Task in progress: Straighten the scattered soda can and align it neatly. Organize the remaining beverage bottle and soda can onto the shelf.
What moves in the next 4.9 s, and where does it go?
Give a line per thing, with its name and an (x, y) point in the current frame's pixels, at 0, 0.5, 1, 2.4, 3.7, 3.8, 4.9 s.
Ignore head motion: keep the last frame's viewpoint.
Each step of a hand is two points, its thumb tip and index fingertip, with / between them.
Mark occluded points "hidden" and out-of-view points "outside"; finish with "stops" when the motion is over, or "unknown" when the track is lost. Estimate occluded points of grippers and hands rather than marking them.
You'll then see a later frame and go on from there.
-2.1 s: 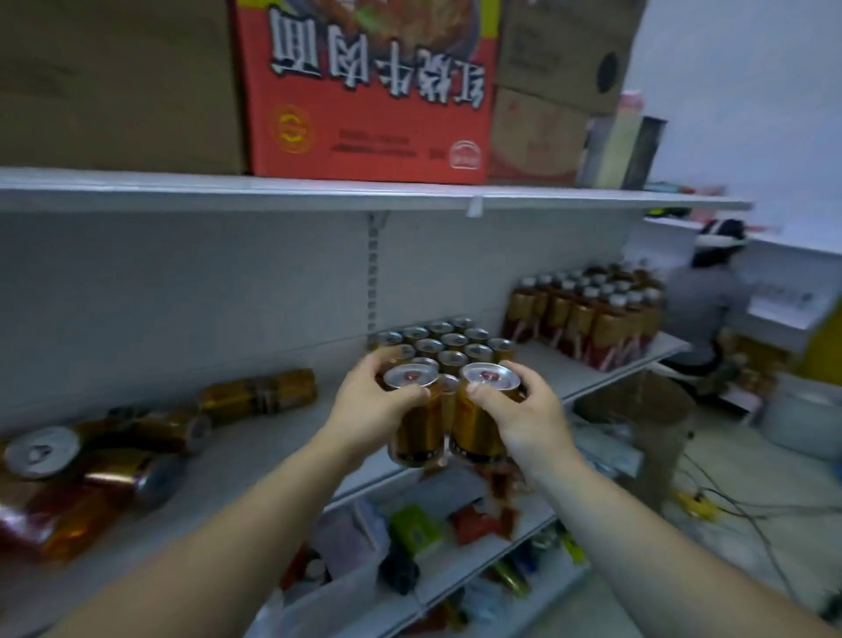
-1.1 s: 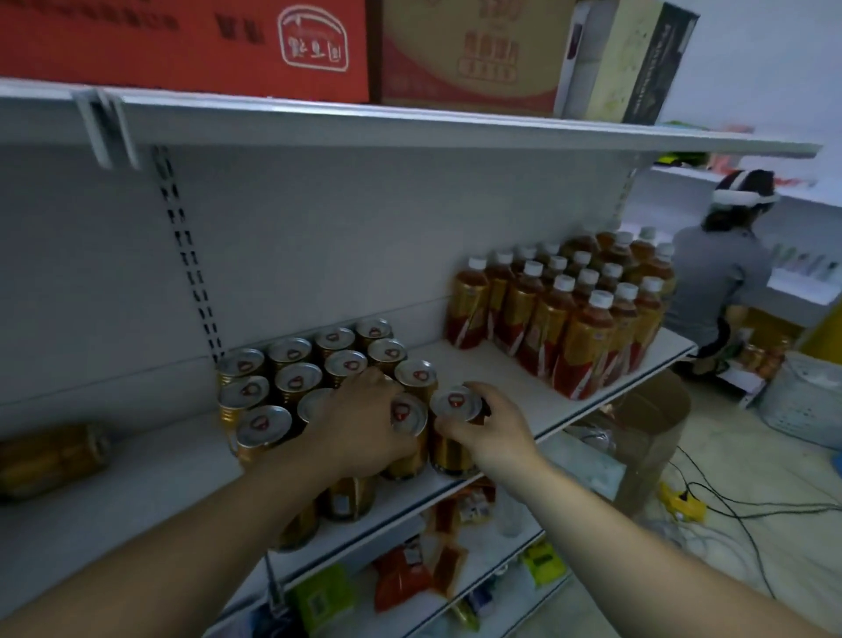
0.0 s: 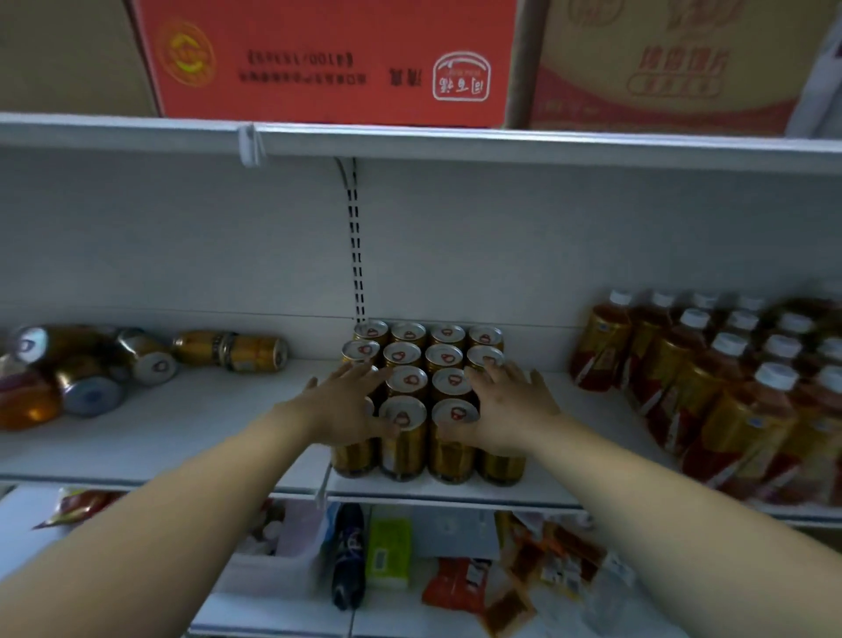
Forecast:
iced tea bottle with red and gold label: hidden outside outside outside (440, 421) (487, 392) (635, 350)
iced tea bottle with red and gold label: hidden outside outside outside (605, 554) (639, 511) (669, 437)
left hand: (406, 425)/(394, 366) (121, 428)/(125, 373) outside outside (460, 432)/(462, 385) (514, 408)/(514, 360) (664, 378)/(638, 350)
right hand: (434, 427)/(465, 361) (159, 365)/(223, 334) outside outside (573, 469)/(641, 460) (613, 440)/(703, 423) (659, 436)/(698, 383)

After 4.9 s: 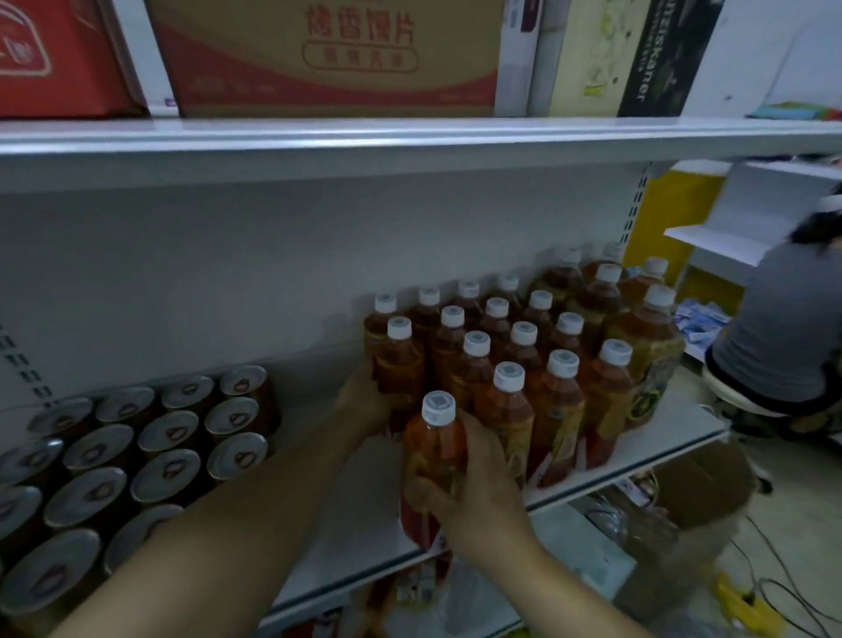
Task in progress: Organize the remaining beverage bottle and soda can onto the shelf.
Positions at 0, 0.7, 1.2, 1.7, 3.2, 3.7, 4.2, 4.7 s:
iced tea bottle with red and gold label: (433, 467) (435, 451) (435, 412) (433, 409) hidden hidden hidden hidden
left hand: (428, 395)/(409, 363) (459, 508)/(411, 413) (457, 443)/(400, 393) (442, 430)/(384, 382) outside outside outside outside
right hand: (413, 478)/(447, 400) (455, 365)/(467, 345) (466, 354)/(466, 308) (469, 360)/(465, 330) outside outside outside outside

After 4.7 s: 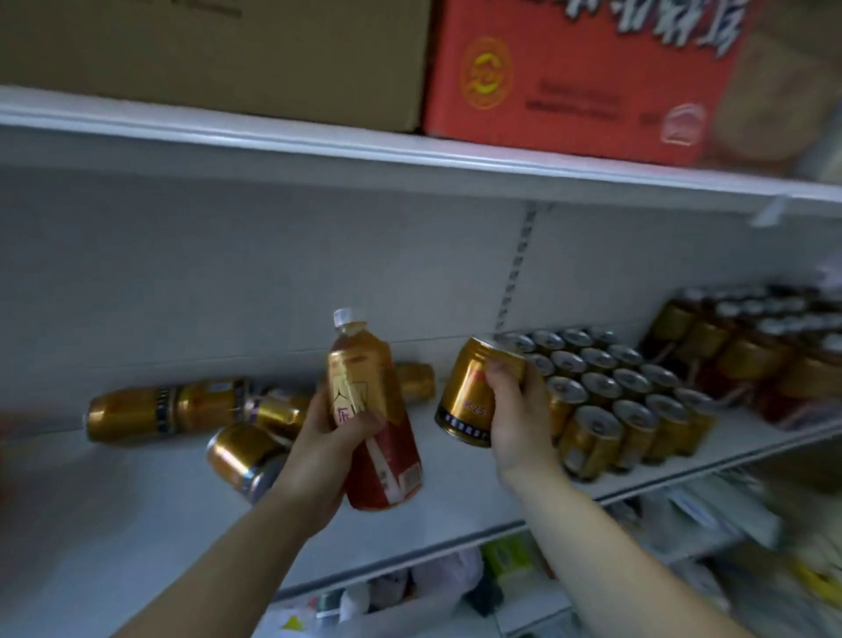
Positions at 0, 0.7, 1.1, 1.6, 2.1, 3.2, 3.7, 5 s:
iced tea bottle with red and gold label: (371, 414) (595, 369) (532, 338) (545, 329) (698, 319) (785, 386) stops
gold soda can: (479, 392) (675, 378) (561, 324) (526, 319) stops
left hand: (382, 423)/(365, 382) (623, 374)/(586, 342) (547, 337)/(528, 319) (563, 329)/(538, 310) (710, 310)/(696, 296) (814, 408)/(759, 368) (808, 374)/(756, 343) (163, 603)/(57, 563)
right hand: (486, 363)/(488, 351) (681, 364)/(691, 344) (565, 317)/(572, 300) (534, 325)/(528, 300) (674, 302)/(661, 284) (809, 328)/(783, 315) (808, 316)/(776, 302) (179, 444)/(193, 410)

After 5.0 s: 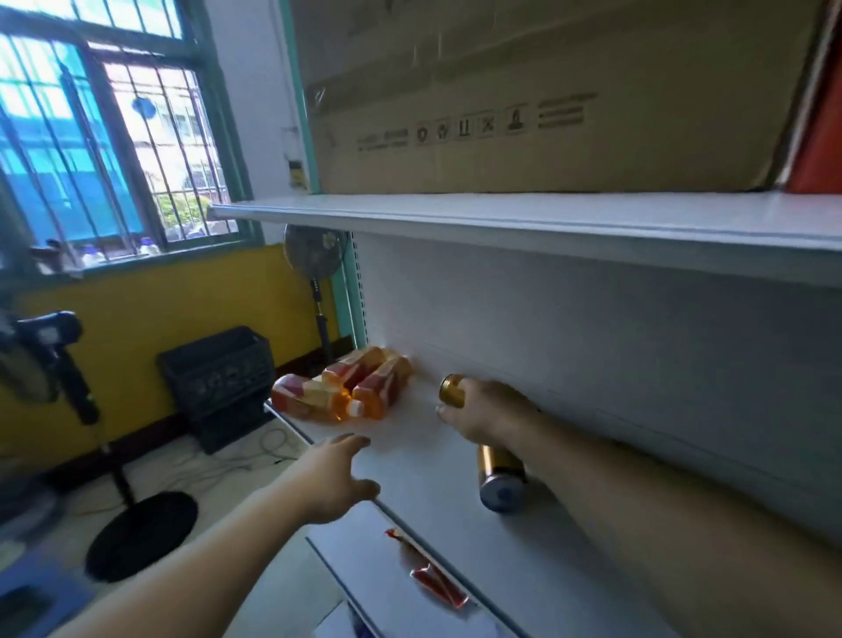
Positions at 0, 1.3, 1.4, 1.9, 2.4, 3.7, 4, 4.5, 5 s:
iced tea bottle with red and gold label: (312, 399) (299, 366) (312, 376) outside hidden hidden outside outside outside
iced tea bottle with red and gold label: (382, 384) (378, 351) (384, 365) outside hidden hidden hidden hidden hidden
left hand: (384, 483)/(369, 429) (308, 383)/(317, 364) (330, 384)/(329, 371) outside/(683, 613) unknown
right hand: (435, 406)/(461, 395) (382, 364)/(407, 360) (394, 374)/(414, 373) outside unknown

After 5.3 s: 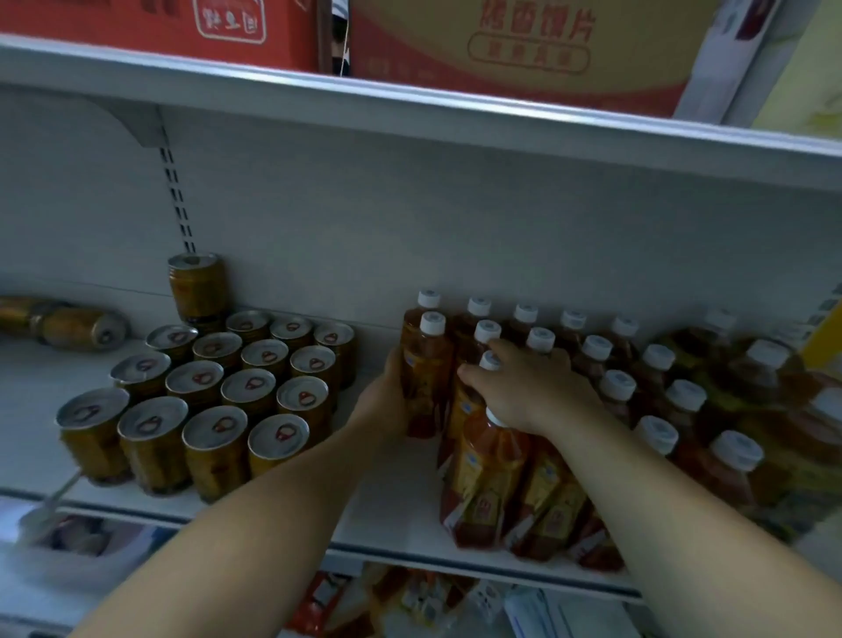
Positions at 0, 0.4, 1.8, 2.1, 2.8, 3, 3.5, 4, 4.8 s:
gold soda can: hidden hidden outside outside outside outside outside (90, 315) (235, 287)
gold soda can: outside outside outside outside outside outside outside (203, 376) (292, 292)
left hand: (436, 393)/(410, 341) (329, 372)/(329, 342) outside outside outside outside outside (107, 349)/(120, 310) (241, 305)/(250, 254)
right hand: (462, 366)/(477, 352) (383, 326)/(426, 299) outside outside outside outside outside (165, 349)/(205, 327) (258, 296)/(304, 268)

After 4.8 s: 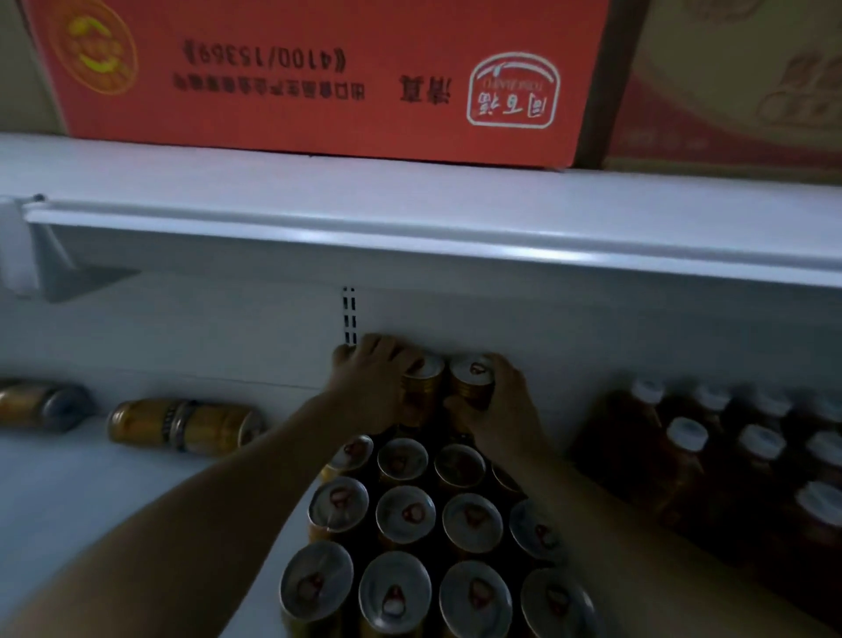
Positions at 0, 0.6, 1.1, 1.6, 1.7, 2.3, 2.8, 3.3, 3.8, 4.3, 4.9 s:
iced tea bottle with red and gold label: outside outside outside outside outside outside outside outside outside outside (464, 471)
gold soda can: outside outside outside outside outside outside outside outside outside hidden (626, 581)
left hand: (425, 409)/(420, 344) (311, 481)/(288, 404) outside outside outside outside outside outside outside outside (498, 501)/(485, 454)
right hand: (444, 398)/(481, 356) (359, 396)/(391, 332) outside outside outside outside outside outside unknown

